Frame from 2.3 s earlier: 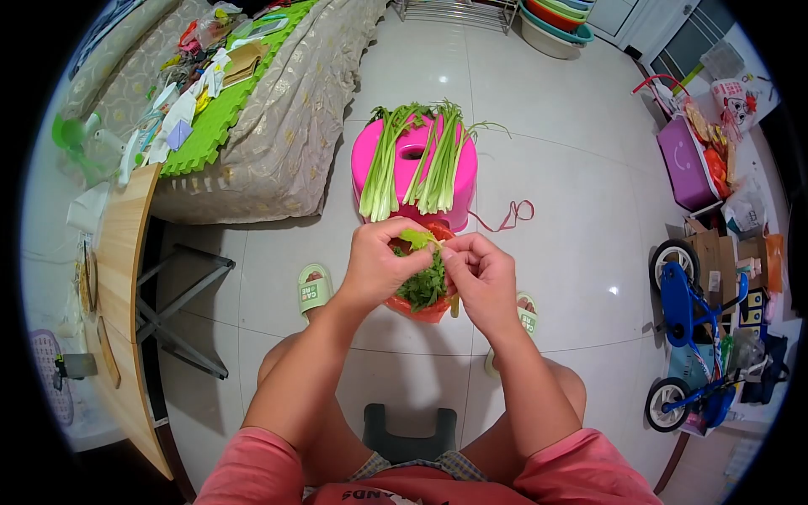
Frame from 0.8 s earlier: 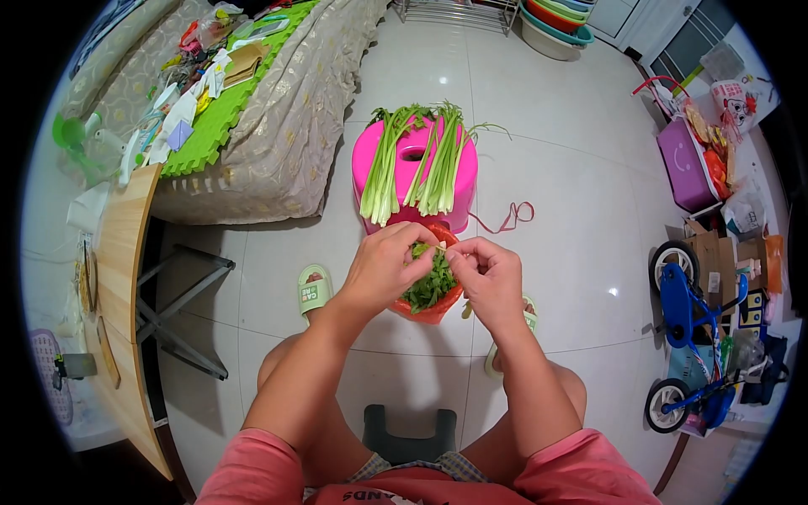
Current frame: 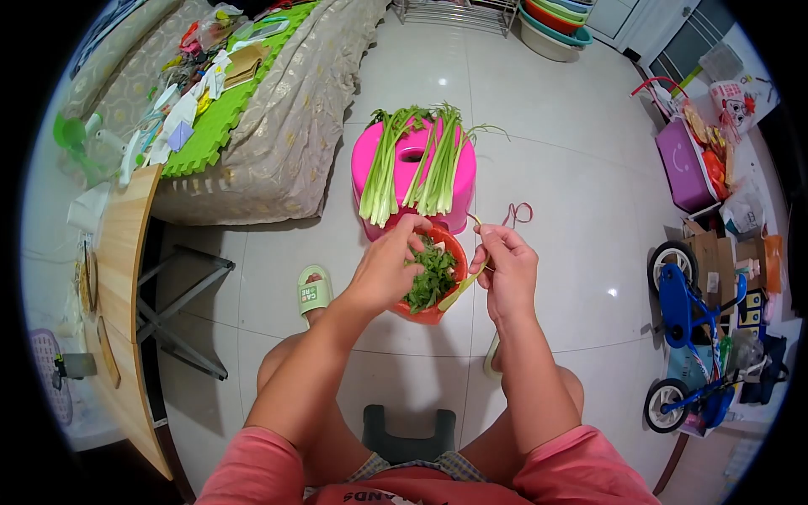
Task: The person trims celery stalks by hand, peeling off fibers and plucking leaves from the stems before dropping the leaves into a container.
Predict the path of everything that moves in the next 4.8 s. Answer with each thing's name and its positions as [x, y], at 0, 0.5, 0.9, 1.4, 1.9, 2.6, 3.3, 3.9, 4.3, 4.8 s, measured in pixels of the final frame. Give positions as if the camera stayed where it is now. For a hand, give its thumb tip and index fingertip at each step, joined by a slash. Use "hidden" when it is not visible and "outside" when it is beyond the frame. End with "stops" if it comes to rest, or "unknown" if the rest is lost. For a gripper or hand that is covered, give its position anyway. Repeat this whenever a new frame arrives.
thin celery stalk: [478, 269] [408, 203] [421, 161] [419, 166] [419, 166] [419, 166] hidden hidden hidden hidden
leafy celery stalk: hidden hidden hidden hidden [372, 171] [390, 163] [462, 186] [474, 205] [462, 206] [469, 210]
left hand: [430, 262]/[425, 249] [412, 241]/[406, 241] [415, 197]/[407, 191] [387, 191]/[378, 202] [379, 205]/[373, 194] [386, 171]/[386, 167] [423, 234]/[416, 241] [428, 239]/[437, 231] [445, 251]/[443, 225] [452, 258]/[450, 236]
right hand: [488, 229]/[479, 231] [468, 217]/[471, 209] [425, 222]/[423, 217] [423, 232]/[417, 229] [424, 238]/[420, 229] [428, 239]/[422, 235] [474, 248]/[453, 238] [485, 248]/[457, 233] [475, 250]/[456, 227] [470, 243]/[464, 227]

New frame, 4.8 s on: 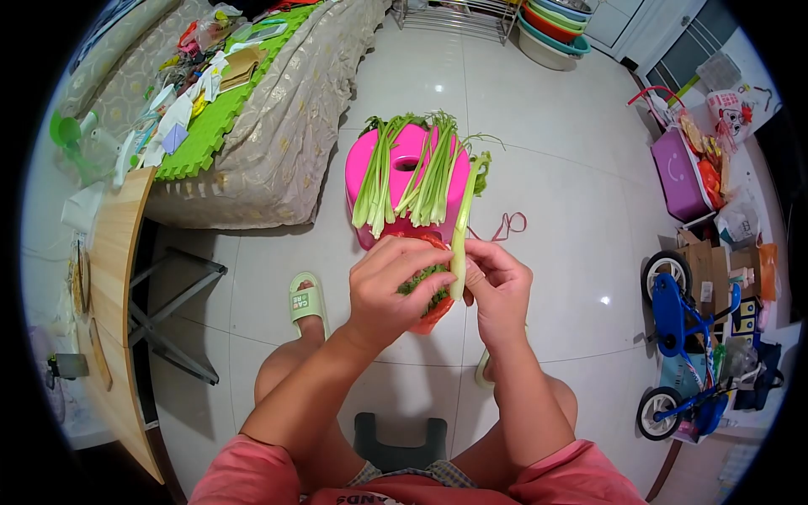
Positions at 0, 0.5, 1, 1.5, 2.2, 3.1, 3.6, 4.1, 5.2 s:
leafy celery stalk: [463, 225] [445, 208] [446, 210] [442, 210] [443, 209] [465, 224] [445, 219] [454, 268] [442, 267]
left hand: [445, 274]/[443, 252] [430, 259]/[425, 243] [432, 262]/[434, 252] [428, 264]/[429, 257] [433, 261]/[430, 254] [413, 267]/[420, 259] [431, 246]/[430, 233] [448, 280]/[450, 276] [421, 235]/[420, 230]
right hand: [464, 258]/[457, 242] [440, 278]/[440, 241] [449, 275]/[448, 250] [444, 277]/[446, 251] [447, 277]/[452, 252] [458, 266]/[456, 244] [424, 296]/[436, 276] [479, 236]/[473, 230] [440, 269]/[439, 269]

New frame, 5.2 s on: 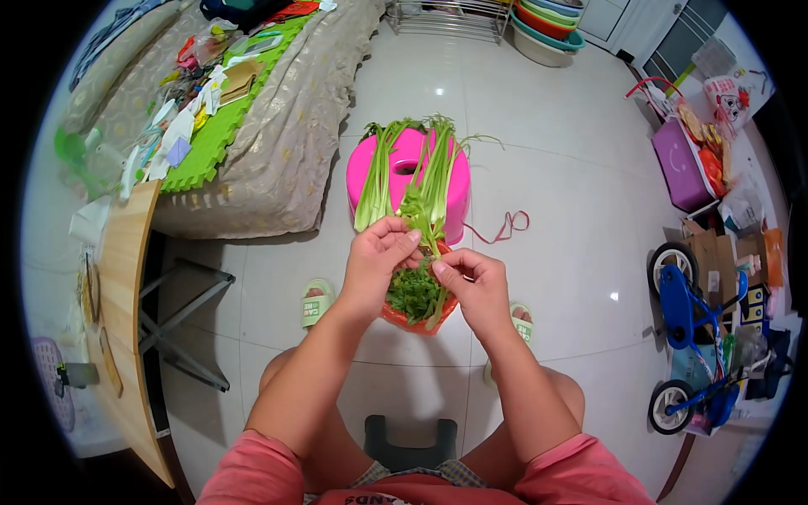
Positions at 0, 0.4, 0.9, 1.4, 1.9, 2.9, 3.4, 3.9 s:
leafy celery stalk: [438, 265] [450, 273] [449, 269] [446, 276] [458, 277] [449, 274] [448, 276] [458, 281]
left hand: [416, 234]/[415, 229] [427, 249]/[424, 225] [432, 257]/[430, 244] [424, 254]/[421, 248] [415, 272]/[418, 258] [429, 258]/[431, 252] [428, 261]/[424, 251] [417, 266]/[417, 255]
right hand: [436, 267]/[437, 267] [449, 251]/[445, 251] [448, 252]/[447, 254] [441, 257]/[441, 259] [451, 260]/[453, 260] [445, 259]/[447, 260] [441, 260]/[444, 262] [451, 257]/[450, 263]

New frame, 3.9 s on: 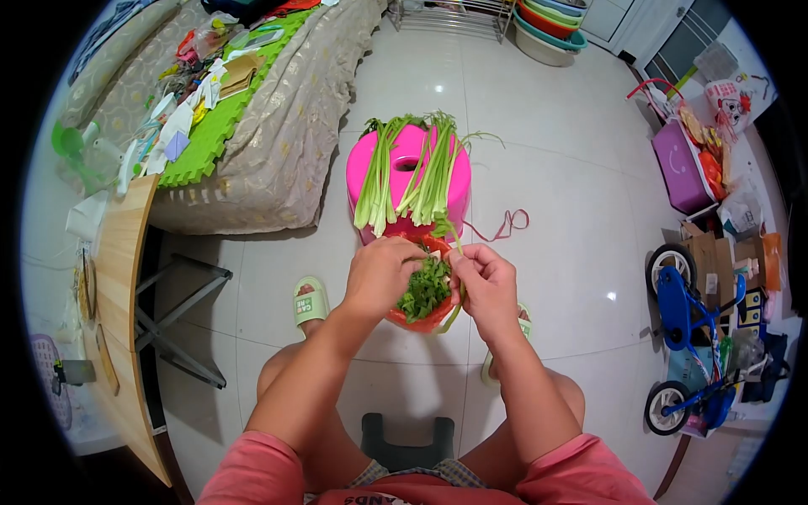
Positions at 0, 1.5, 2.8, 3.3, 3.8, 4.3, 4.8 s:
left hand: [418, 265]/[419, 253] [436, 261]/[435, 257] [431, 251]/[433, 243] [436, 261]/[433, 250] [436, 264]/[430, 250] [414, 245]/[413, 234] [424, 263]/[428, 252]

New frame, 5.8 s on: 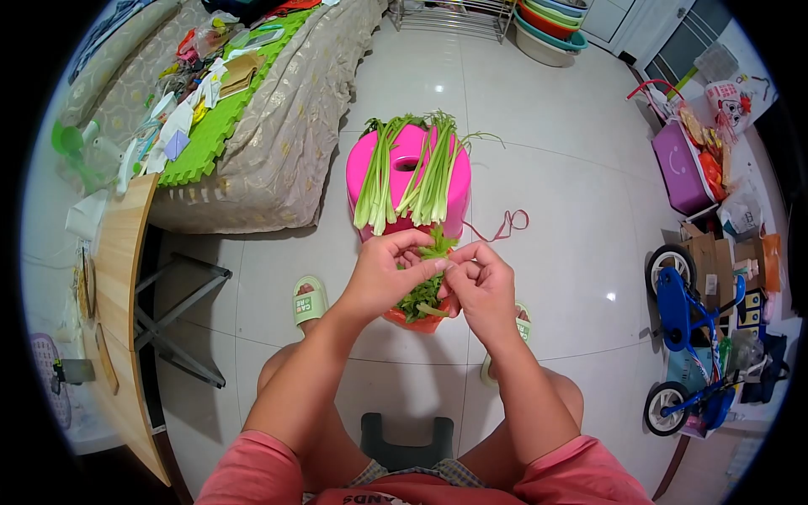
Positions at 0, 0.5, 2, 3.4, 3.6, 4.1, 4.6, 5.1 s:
leafy celery stalk: [449, 285] [449, 286] [437, 259] [409, 164] [407, 164] [407, 171] stops
long bent leafy celery stalk: hidden hidden hidden hidden hidden [386, 175] [389, 176] [452, 114]
left hand: [439, 263]/[437, 251] [438, 260]/[427, 256] [436, 264]/[439, 262] [369, 218]/[367, 215] [373, 229]/[367, 226] [371, 235]/[372, 228] [357, 227]/[361, 224] [380, 229]/[389, 225]
right hand: [451, 262]/[452, 264] [443, 268]/[446, 272] [485, 233]/[471, 226] [396, 198]/[409, 195] [395, 200]/[406, 199] [383, 218]/[392, 225] [395, 208]/[392, 215] [441, 167]/[440, 147]

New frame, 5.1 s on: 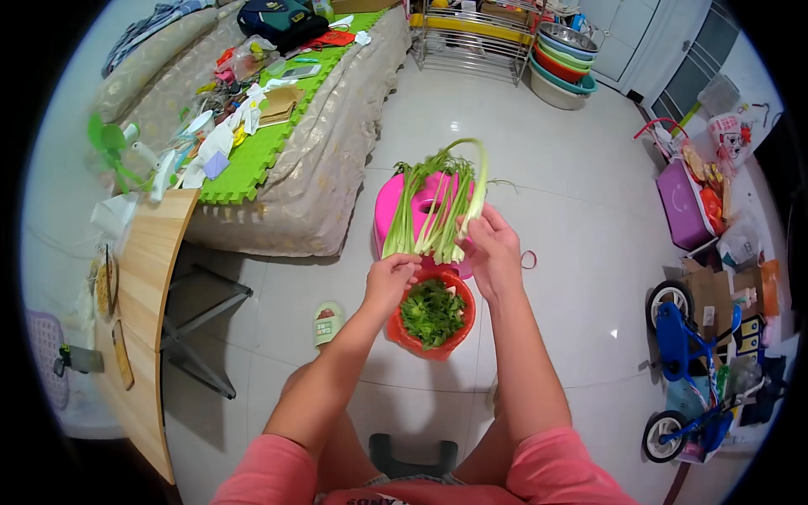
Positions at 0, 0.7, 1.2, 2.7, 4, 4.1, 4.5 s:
long bent leafy celery stalk: [481, 177] [506, 264] [509, 266] [511, 264] [522, 269] [520, 269] [506, 267]
left hand: [412, 265]/[418, 262] [458, 289]/[460, 274] [451, 287]/[455, 286] [452, 289]/[454, 288] [452, 293]/[447, 284] [453, 288]/[451, 280] [453, 285]/[455, 281]
right hand: [471, 221]/[470, 203] [483, 266]/[480, 262] [474, 272]/[474, 272] [469, 273]/[471, 271] [497, 262]/[493, 263] [493, 264]/[490, 266] [479, 268]/[477, 270]

